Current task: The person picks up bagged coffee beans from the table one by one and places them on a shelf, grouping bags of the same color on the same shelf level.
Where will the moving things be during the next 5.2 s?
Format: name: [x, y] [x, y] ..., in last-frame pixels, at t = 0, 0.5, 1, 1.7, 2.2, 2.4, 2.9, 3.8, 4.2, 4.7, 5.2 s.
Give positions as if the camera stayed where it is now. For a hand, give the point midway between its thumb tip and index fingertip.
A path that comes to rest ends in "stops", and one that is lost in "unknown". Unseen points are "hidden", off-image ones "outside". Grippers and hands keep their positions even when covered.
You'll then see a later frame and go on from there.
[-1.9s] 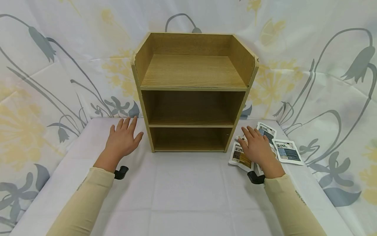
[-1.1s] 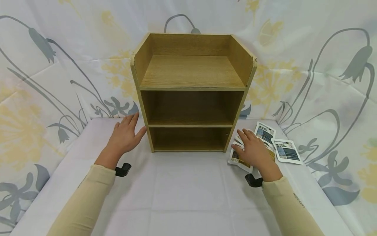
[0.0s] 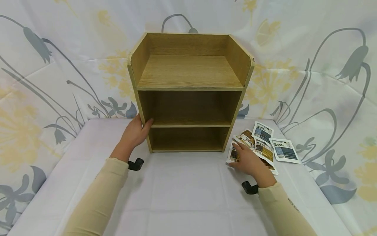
white and yellow coffee bag: [237, 157] [237, 156] [237, 154] [241, 152] [244, 148] [245, 147] [245, 143] [242, 133] [235, 125] [225, 116] [206, 105]
right hand: [232, 153] [233, 155] [236, 154] [239, 147] [242, 144] [244, 143] [247, 139] [247, 130] [240, 123] [230, 114] [214, 105]

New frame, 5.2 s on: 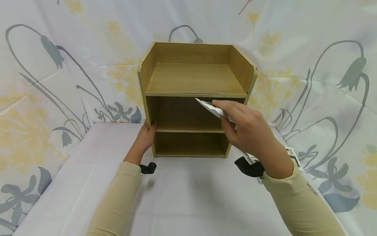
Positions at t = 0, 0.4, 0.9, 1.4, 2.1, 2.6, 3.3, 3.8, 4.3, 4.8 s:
white and yellow coffee bag: [214, 109] [200, 100] [187, 91] [178, 89] [176, 88] [174, 83] [171, 78] stops
right hand: [220, 110] [206, 101] [193, 92] [181, 90] [175, 90] [168, 86] [165, 80] [165, 80] [169, 88] [181, 96]

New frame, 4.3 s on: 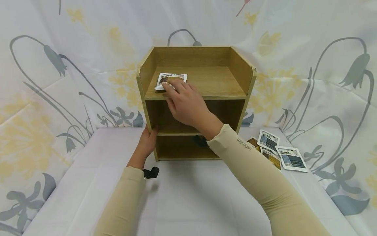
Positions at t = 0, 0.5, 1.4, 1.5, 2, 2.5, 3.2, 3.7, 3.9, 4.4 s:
right hand: [167, 92] [180, 99] [210, 114] [212, 115] [223, 123] [237, 129] [251, 140] [255, 149] [259, 152] [262, 157]

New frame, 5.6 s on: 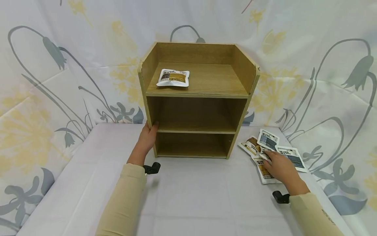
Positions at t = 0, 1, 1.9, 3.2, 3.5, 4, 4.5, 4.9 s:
white and yellow coffee bag: [267, 156] [264, 150] [258, 145] [244, 126] [239, 120] [235, 108] [234, 98] [232, 91]
right hand: [265, 156] [264, 146] [260, 141] [252, 127] [249, 120] [246, 108] [244, 99] [240, 91]

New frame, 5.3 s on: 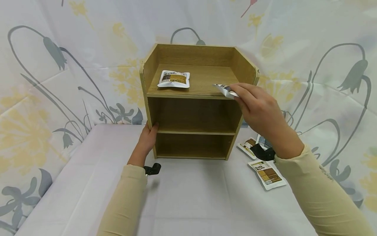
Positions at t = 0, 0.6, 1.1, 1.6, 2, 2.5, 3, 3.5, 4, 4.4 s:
white and yellow coffee bag: [229, 91] [224, 91] [220, 88] [218, 85] [217, 82] stops
right hand: [234, 92] [226, 93] [222, 91] [218, 88] [217, 86] [216, 83] [219, 85] [222, 94] [230, 103] [241, 113]

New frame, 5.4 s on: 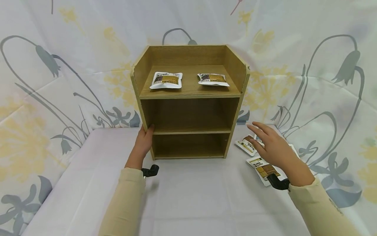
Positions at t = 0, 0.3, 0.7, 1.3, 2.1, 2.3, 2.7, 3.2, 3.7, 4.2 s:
white and yellow-brown coffee bag: [265, 170] [265, 170] [265, 170] [265, 170] [263, 171] [263, 171] [262, 171] [262, 169] [260, 167] [258, 162]
right hand: [249, 134] [252, 141] [256, 148] [261, 156] [263, 170] [264, 172] [263, 175] [259, 172] [260, 166] [259, 161]

